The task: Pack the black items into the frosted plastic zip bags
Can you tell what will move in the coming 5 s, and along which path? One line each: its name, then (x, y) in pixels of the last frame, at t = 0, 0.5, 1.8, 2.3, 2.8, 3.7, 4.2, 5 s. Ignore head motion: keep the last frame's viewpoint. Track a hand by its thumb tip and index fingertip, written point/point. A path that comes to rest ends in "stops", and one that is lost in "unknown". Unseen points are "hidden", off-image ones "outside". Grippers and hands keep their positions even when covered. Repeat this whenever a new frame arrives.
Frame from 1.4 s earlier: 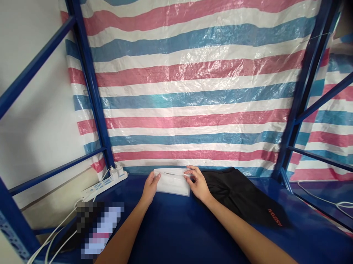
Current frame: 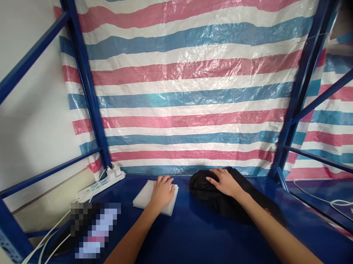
stack of frosted zip bags: (154, 197) (159, 201) (176, 219) stops
black fabric hood: (236, 194) (236, 194) (236, 194) (236, 194) (235, 195) (235, 197) (234, 198) (233, 187)
left hand: (172, 186)/(174, 181) (174, 204)/(178, 204) (200, 202)/(207, 200) (201, 188)/(207, 178) (209, 177)/(211, 177) (212, 185)/(217, 180) (211, 189)/(216, 183) (191, 162)/(195, 157)
right hand: (208, 179)/(209, 173) (213, 183)/(211, 178) (207, 223)/(213, 206) (217, 179)/(216, 174) (214, 184)/(212, 185) (215, 181)/(217, 182) (216, 191)/(220, 190) (264, 169)/(262, 167)

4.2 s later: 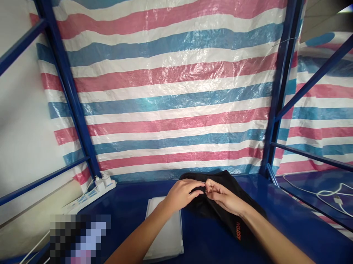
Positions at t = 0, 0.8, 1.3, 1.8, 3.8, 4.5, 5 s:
black fabric hood: (222, 201) (217, 190) (215, 161) (233, 224) (191, 185) (198, 196) (200, 196)
left hand: (202, 192)/(207, 186) (179, 166)/(183, 161) (182, 166)/(188, 165) (193, 218)/(203, 208) (181, 163)/(180, 160) (201, 200)/(204, 186) (193, 204)/(198, 197)
right hand: (206, 194)/(211, 193) (250, 169)/(248, 167) (248, 166)/(242, 163) (269, 219)/(263, 210) (196, 181)/(195, 180) (199, 185)/(195, 186) (206, 189)/(207, 189)

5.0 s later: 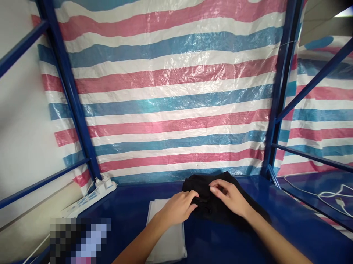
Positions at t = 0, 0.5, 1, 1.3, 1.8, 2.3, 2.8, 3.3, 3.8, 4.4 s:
black fabric hood: (203, 198) (200, 191) (199, 190) (204, 192) (202, 189) (198, 183) (189, 185) (192, 188) (187, 187) (187, 193)
frosted zip bag: hidden hidden hidden hidden (166, 229) (169, 180) (171, 177) (181, 175) (173, 185) (181, 191)
left hand: (195, 206)/(200, 199) (199, 187)/(196, 185) (201, 183)/(198, 182) (208, 195)/(203, 187) (184, 204)/(174, 209) (161, 185)/(167, 183) (174, 191)/(178, 173) (189, 206)/(187, 179) (173, 197)/(182, 182) (185, 201)/(188, 185)
right hand: (209, 191)/(209, 191) (204, 188)/(203, 189) (206, 185)/(204, 184) (205, 204)/(200, 186) (209, 189)/(206, 187) (205, 182)/(199, 179) (192, 186)/(193, 182) (197, 180)/(199, 185) (197, 184)/(193, 179) (200, 194)/(193, 187)

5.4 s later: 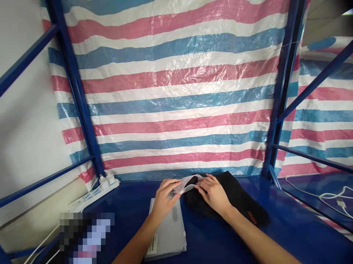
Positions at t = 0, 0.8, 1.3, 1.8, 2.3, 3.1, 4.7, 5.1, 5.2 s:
black fabric hood: (188, 185) (188, 185) (181, 183) (135, 176) (118, 184) stops
black fabric hood: (227, 198) (227, 198) (227, 198) (227, 198) (227, 198) (224, 199) (220, 217) (212, 197) (212, 197)
frosted zip bag: (186, 185) (188, 184) (181, 182) (134, 175) (117, 184) stops
left hand: (182, 191)/(184, 182) (185, 196)/(192, 197) (169, 180)/(172, 179) (122, 171)/(123, 174) (154, 173)/(150, 171) (198, 194)/(202, 194) (187, 226)/(192, 219) (193, 185)/(194, 181) (193, 185)/(195, 181)
right hand: (198, 186)/(194, 187) (192, 197)/(187, 196) (202, 180)/(199, 180) (201, 185)/(197, 181) (202, 184)/(200, 184) (204, 196)/(207, 194) (265, 231)/(255, 216) (228, 190)/(224, 187) (228, 190)/(223, 186)

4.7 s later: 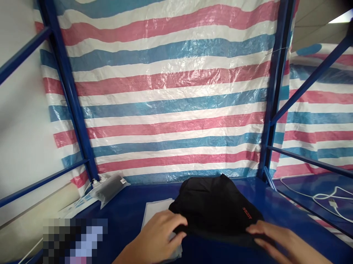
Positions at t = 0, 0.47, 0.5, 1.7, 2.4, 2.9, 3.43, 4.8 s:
black fabric hood: (215, 222) (208, 201) (208, 201) (209, 193) (203, 203) (199, 188) (194, 182) (200, 205)
left hand: (181, 232)/(187, 225) (189, 189)/(190, 185) (189, 188)/(191, 184) (185, 187)/(190, 169) (196, 183)/(197, 171) (195, 182)/(192, 168) (187, 176)/(186, 174) (193, 193)/(191, 183)
right hand: (260, 236)/(250, 220) (224, 193)/(220, 190) (224, 193)/(219, 189) (224, 177)/(221, 169) (205, 192)/(201, 183) (202, 177)/(200, 174) (213, 176)/(205, 164) (202, 195)/(196, 183)

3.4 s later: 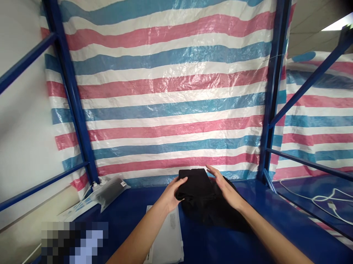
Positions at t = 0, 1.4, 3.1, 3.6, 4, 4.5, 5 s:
black fabric hood: (195, 185) (201, 208) (212, 247) (199, 223) (191, 208) (182, 191) (195, 183)
left hand: (188, 178)/(188, 176) (195, 196)/(193, 186) unknown
right hand: (215, 179)/(206, 166) (204, 197)/(198, 186) (236, 259)/(225, 260) unknown

